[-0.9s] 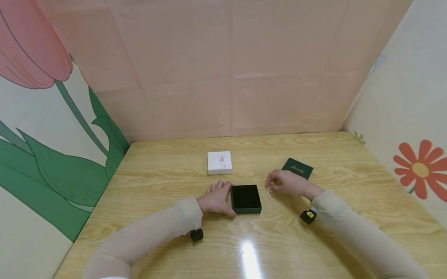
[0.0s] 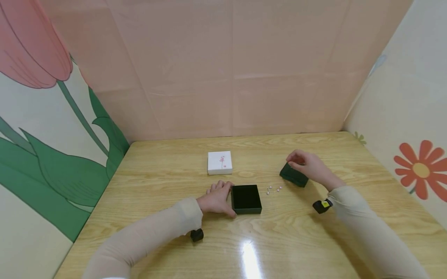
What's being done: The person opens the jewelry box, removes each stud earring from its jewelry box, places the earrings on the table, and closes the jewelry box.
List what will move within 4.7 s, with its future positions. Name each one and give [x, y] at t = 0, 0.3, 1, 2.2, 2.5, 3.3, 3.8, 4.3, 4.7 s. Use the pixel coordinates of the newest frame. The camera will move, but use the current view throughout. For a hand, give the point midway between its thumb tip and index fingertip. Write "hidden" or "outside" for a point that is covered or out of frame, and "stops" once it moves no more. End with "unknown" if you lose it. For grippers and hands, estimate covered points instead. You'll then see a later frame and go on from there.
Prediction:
dark green jewelry box lid with gold lettering: [294, 174] [294, 172] [287, 166] [245, 195] [245, 196] stops
right hand: [296, 162] [297, 164] [292, 164] [248, 199] stops

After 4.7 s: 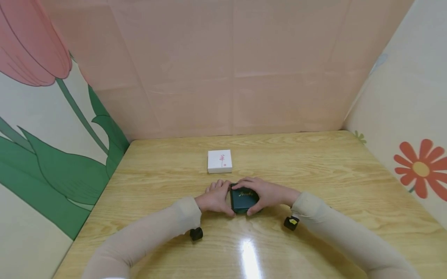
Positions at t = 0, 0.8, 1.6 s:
dark green jewelry box lid with gold lettering: [244, 198] [254, 158] [249, 160]
dark green jewelry box base: [244, 205] [255, 165] [249, 166]
right hand: [248, 201] [256, 161] [252, 160]

